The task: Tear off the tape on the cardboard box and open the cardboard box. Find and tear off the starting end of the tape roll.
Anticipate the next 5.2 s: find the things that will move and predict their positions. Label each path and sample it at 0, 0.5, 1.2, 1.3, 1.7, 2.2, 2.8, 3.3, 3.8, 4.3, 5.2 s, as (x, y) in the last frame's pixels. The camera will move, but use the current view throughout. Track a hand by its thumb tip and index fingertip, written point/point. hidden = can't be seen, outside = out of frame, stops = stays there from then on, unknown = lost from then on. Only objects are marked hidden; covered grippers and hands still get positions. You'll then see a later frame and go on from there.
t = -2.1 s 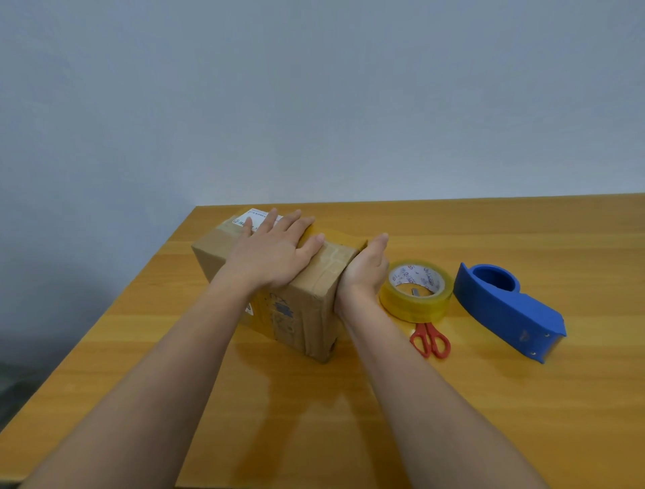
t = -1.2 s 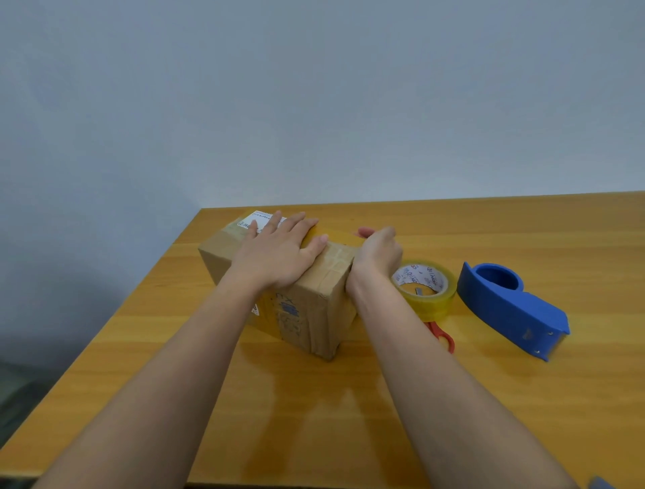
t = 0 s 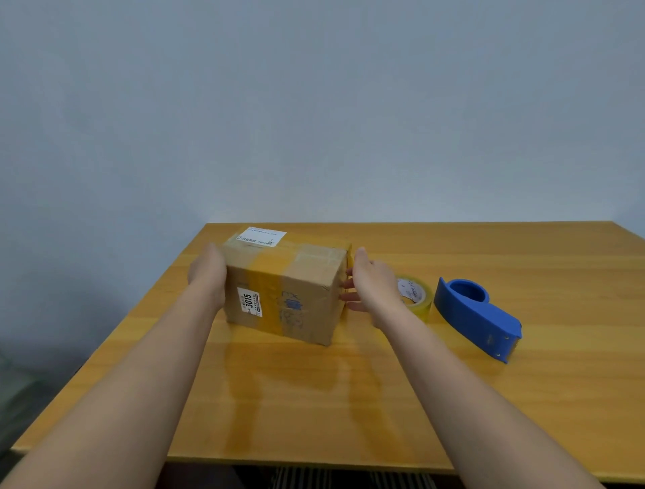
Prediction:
brown cardboard box: (285, 285) (314, 225) (328, 221) stops
yellowish packing tape roll: (405, 300) (405, 300) (405, 300) (405, 300) (405, 300) (394, 300) (375, 280) (353, 308) (342, 311) (347, 314) (350, 319)
left hand: (213, 247)/(227, 254) (257, 201)/(273, 211) (287, 206)/(298, 211) (284, 209)/(293, 214) (304, 253)/(300, 257) (365, 300)/(368, 295) (335, 270)/(349, 250) (323, 298)/(343, 287) (333, 308)/(336, 304) (345, 303)/(351, 306) (354, 311)/(361, 307)
right hand: (361, 248)/(343, 281) (367, 193)/(360, 207) (368, 205)/(362, 212) (369, 208)/(375, 208) (380, 240)/(379, 248) (397, 322)/(385, 298) (390, 289)/(379, 272) (378, 301)/(357, 291) (369, 282)/(372, 283) (358, 301)/(350, 277) (354, 289)/(355, 285)

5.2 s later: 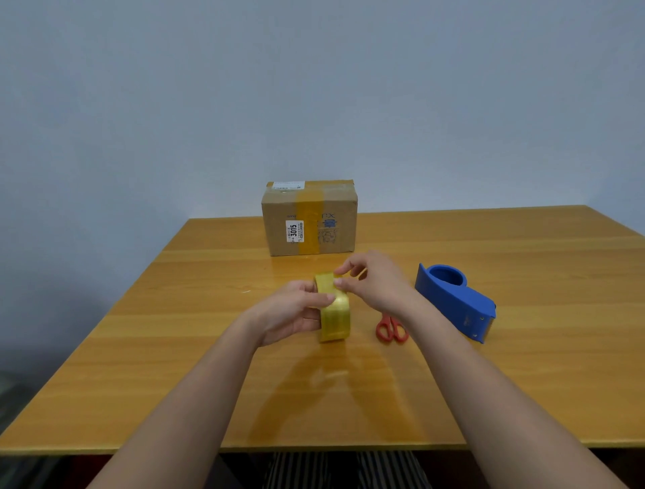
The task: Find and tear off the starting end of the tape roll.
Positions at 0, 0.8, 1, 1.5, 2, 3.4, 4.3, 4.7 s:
left hand: (335, 299)/(342, 295) (327, 308)/(332, 302) (327, 306)/(332, 301) (326, 306)/(335, 300) (326, 307)/(335, 301) (326, 298)/(329, 298) (328, 296)/(327, 296) (312, 305)/(330, 292)
right hand: (333, 278)/(335, 274) (345, 274)/(336, 280) (345, 271)/(337, 279) (344, 270)/(336, 276) (349, 271)/(339, 279) (350, 280)/(337, 278) (345, 267)/(338, 273) (346, 273)/(332, 258)

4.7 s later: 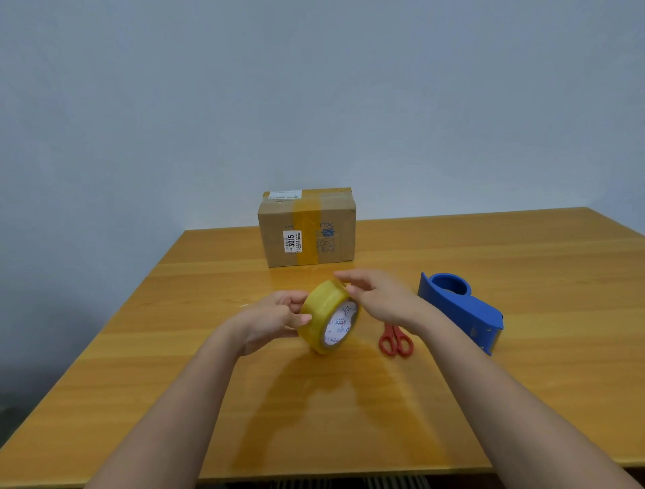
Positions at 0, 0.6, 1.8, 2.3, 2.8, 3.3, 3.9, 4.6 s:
yellowish packing tape roll: (329, 317) (332, 318) (341, 320) (339, 320) (339, 319) (340, 303) (343, 312) (340, 312)
left hand: (311, 319)/(329, 306) (323, 311)/(334, 307) (339, 330)/(353, 320) (338, 325)/(352, 316) (314, 326)/(347, 314) (354, 306)/(338, 263) (357, 323)/(347, 267) (354, 324)/(343, 267)
right hand: (346, 286)/(331, 270) (348, 298)/(333, 278) (347, 325)/(344, 306) (350, 321)/(344, 304) (344, 318)/(342, 301) (347, 289)/(342, 295) (348, 304)/(346, 312) (350, 300)/(343, 303)

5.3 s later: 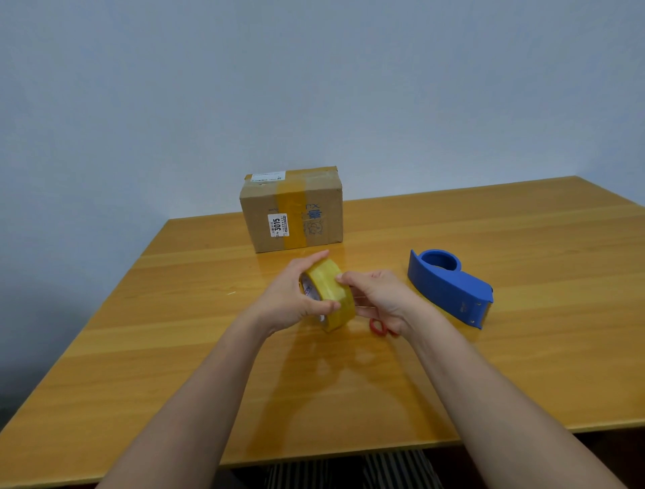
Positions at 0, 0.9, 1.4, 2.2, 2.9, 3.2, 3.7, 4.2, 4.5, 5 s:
right hand: (332, 281)/(334, 285) (335, 279)/(334, 285) (331, 282)/(332, 284) (327, 293)/(329, 292) (337, 272)/(333, 270) (340, 271)/(334, 271) (345, 276)/(339, 270) (353, 288)/(340, 276) stops

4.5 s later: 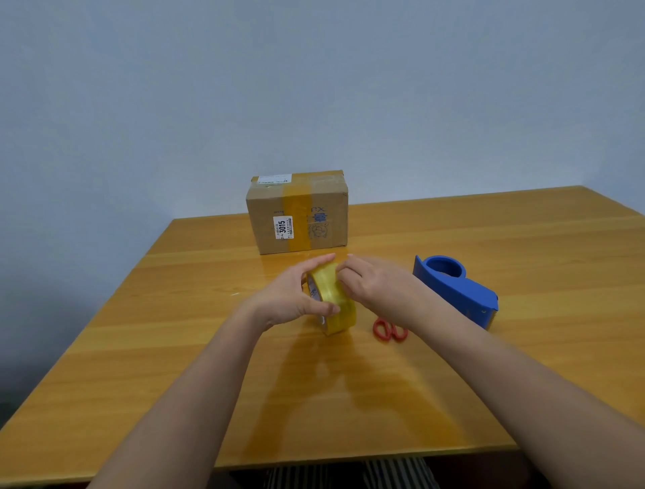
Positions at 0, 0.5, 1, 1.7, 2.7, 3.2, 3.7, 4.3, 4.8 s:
left hand: (339, 312)/(339, 256) (336, 312)/(338, 253) (325, 314)/(337, 258) (329, 309)/(336, 253) (327, 288)/(329, 261) (325, 302)/(331, 261) (331, 307)/(332, 262) (332, 308)/(332, 261) (335, 313)/(334, 268)
right hand: (356, 289)/(349, 284) (353, 292)/(346, 284) (330, 283)/(331, 278) (347, 278)/(343, 275) (333, 270)/(335, 274) (323, 280)/(329, 282) (327, 270)/(332, 267) (333, 262)/(333, 266) (341, 260)/(335, 261)

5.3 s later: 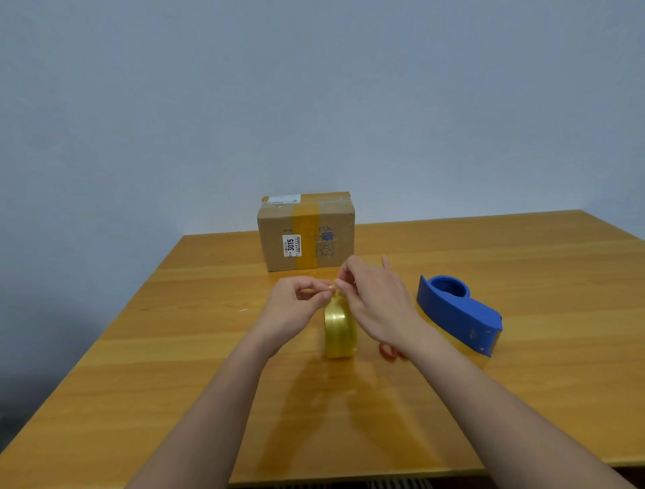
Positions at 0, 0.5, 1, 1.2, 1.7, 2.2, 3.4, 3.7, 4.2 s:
right hand: (339, 273)/(341, 281) (347, 292)/(344, 272) (349, 289)/(342, 287) (347, 287)/(339, 285) (352, 287)/(341, 285) (350, 288)/(341, 287) (336, 280)/(337, 285) (335, 288)/(339, 292) (343, 286)/(343, 293)

